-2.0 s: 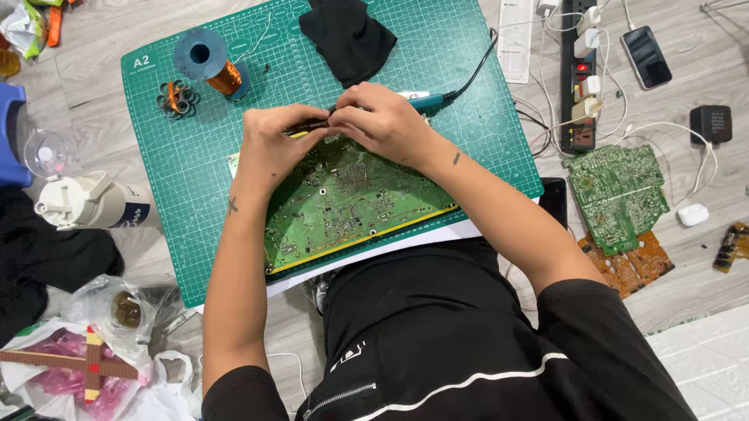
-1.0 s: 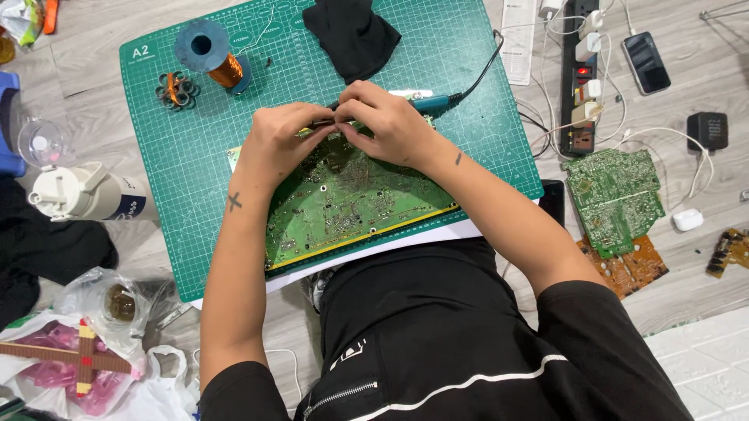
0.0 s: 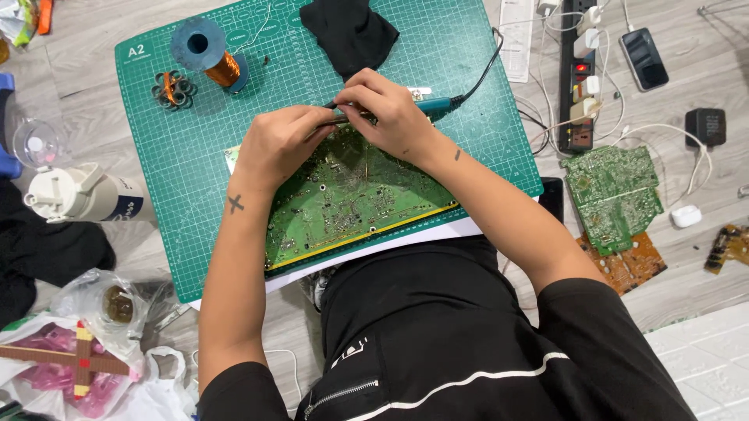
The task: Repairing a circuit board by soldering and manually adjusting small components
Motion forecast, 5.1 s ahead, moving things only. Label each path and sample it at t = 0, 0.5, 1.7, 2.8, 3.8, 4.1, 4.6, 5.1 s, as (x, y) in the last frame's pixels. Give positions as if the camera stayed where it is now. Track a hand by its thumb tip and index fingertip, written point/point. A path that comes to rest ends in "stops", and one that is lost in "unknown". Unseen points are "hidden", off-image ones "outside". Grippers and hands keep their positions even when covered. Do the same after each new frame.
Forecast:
left hand: (327, 126)/(329, 117) (329, 123)/(329, 116) (328, 121)/(327, 116) (331, 119)/(321, 108) (322, 117)/(314, 97) (317, 121)/(309, 99) (321, 125)/(319, 98) (322, 121)/(321, 105)
right hand: (344, 108)/(340, 102) (347, 113)/(333, 102) (346, 122)/(340, 112) (342, 116)/(323, 110) (337, 112)/(321, 106) (338, 112)/(320, 105) (340, 113)/(322, 106) (337, 115)/(327, 112)

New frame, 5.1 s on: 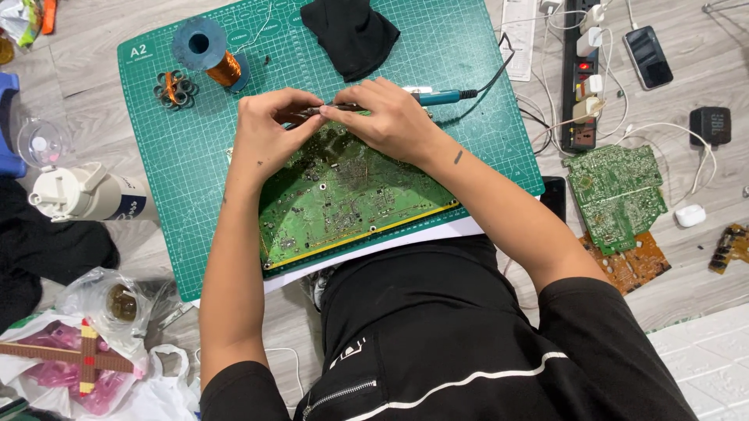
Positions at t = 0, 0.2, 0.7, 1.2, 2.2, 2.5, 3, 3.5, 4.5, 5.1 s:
teal soldering iron: (401, 102) (399, 101) (391, 108) (396, 106) (428, 74) (423, 57) (427, 47) stops
left hand: (321, 120)/(320, 104) (322, 120)/(323, 95) (316, 122)/(317, 105) (314, 121)/(315, 101) (306, 130)/(295, 98) (313, 129)/(298, 110) (323, 129)/(320, 113) (322, 126)/(323, 118) (329, 133)/(333, 131) (324, 126)/(331, 128)
right hand: (336, 114)/(326, 111) (338, 116)/(328, 105) (340, 116)/(332, 106) (340, 113)/(332, 105) (383, 76)/(377, 71) (355, 85)/(347, 78) (331, 118)/(326, 115) (332, 126)/(328, 120) (333, 137)/(334, 135) (333, 132)/(334, 134)

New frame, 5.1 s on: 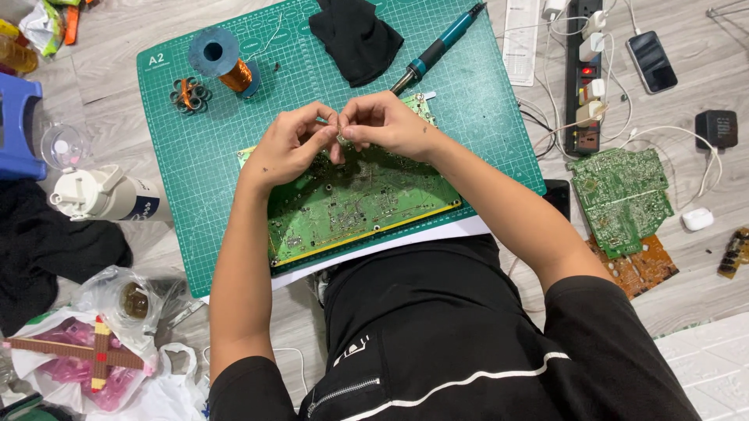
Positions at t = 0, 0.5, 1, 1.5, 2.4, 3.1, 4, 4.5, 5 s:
left hand: (333, 129)/(340, 132) (334, 124)/(338, 129) (335, 131)/(339, 122) (338, 136)/(339, 127) (344, 136)/(346, 130) (335, 128)/(340, 130) (335, 117)/(336, 119) stops
right hand: (341, 135)/(343, 137) (346, 130)/(345, 132) (347, 118)/(346, 122) (349, 124)/(355, 125) (351, 123)/(351, 126) (352, 123)/(349, 123) (346, 135)/(343, 127) stops

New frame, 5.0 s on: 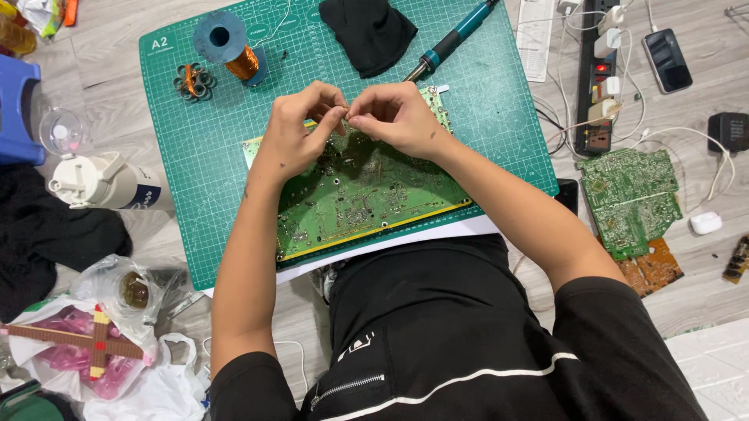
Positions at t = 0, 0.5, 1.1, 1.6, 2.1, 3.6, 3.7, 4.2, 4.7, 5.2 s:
left hand: (341, 107)/(345, 108) (344, 113)/(344, 109) (343, 112)/(344, 106) (337, 109)/(338, 106) (340, 110)/(341, 105) (347, 121)/(347, 119) (344, 119)/(343, 116) (339, 115)/(343, 116) (341, 118)/(343, 116) (335, 106)/(338, 100)
right hand: (353, 123)/(349, 121) (351, 125)/(348, 102) (349, 119)/(344, 108) (354, 112)/(345, 104) (351, 117)/(352, 104) (357, 113)/(353, 108) (356, 116)/(349, 106) (351, 114)/(345, 102) (355, 107)/(351, 105) (357, 112)/(356, 113)

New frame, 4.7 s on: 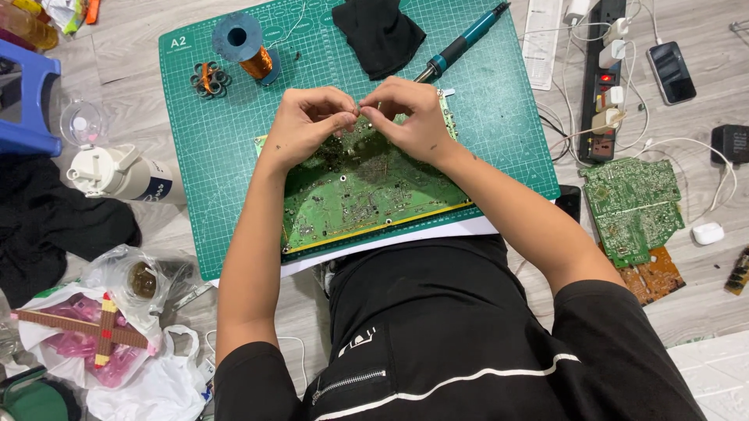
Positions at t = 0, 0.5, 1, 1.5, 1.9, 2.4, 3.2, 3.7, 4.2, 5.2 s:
tiny piece of thin wire: (358, 112) (359, 105) (362, 112) (363, 111) (365, 111) (362, 110) (365, 109) (363, 109) (361, 110) (362, 127)
left hand: (352, 116)/(354, 115) (346, 105)/(350, 98) (354, 118)/(356, 113) (354, 115)/(355, 112) (355, 118)/(353, 111) (356, 119)/(352, 108) (358, 118)/(354, 105) (356, 109)/(356, 107) (355, 105)/(355, 108) (362, 131)/(362, 131)
right hand: (366, 106)/(362, 103) (367, 111)/(367, 112) (367, 113)/(368, 114) (371, 115)/(371, 114) (369, 116)/(372, 113) (368, 113)/(369, 113) (370, 110)/(371, 110) (371, 112)/(368, 109) (368, 110)/(366, 109) (366, 120)/(362, 124)

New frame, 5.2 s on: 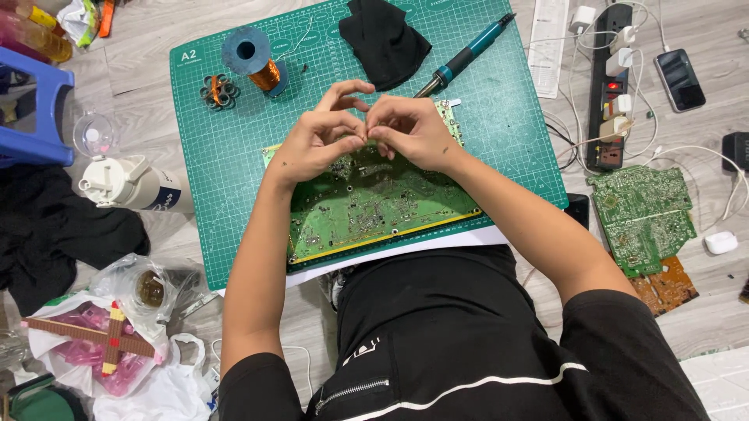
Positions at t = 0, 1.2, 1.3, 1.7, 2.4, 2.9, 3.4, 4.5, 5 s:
tiny piece of thin wire: (366, 137) (365, 126) (364, 125) (364, 121) (365, 134) (366, 123) (366, 120) (372, 130) (370, 137)
left hand: (366, 140)/(366, 140) (361, 123)/(358, 121) (361, 123)/(358, 121) (359, 122)/(357, 120) (365, 145)/(362, 144) (358, 131)/(358, 125) (361, 123)/(355, 120) (375, 138)/(369, 137) (370, 145)/(368, 139)

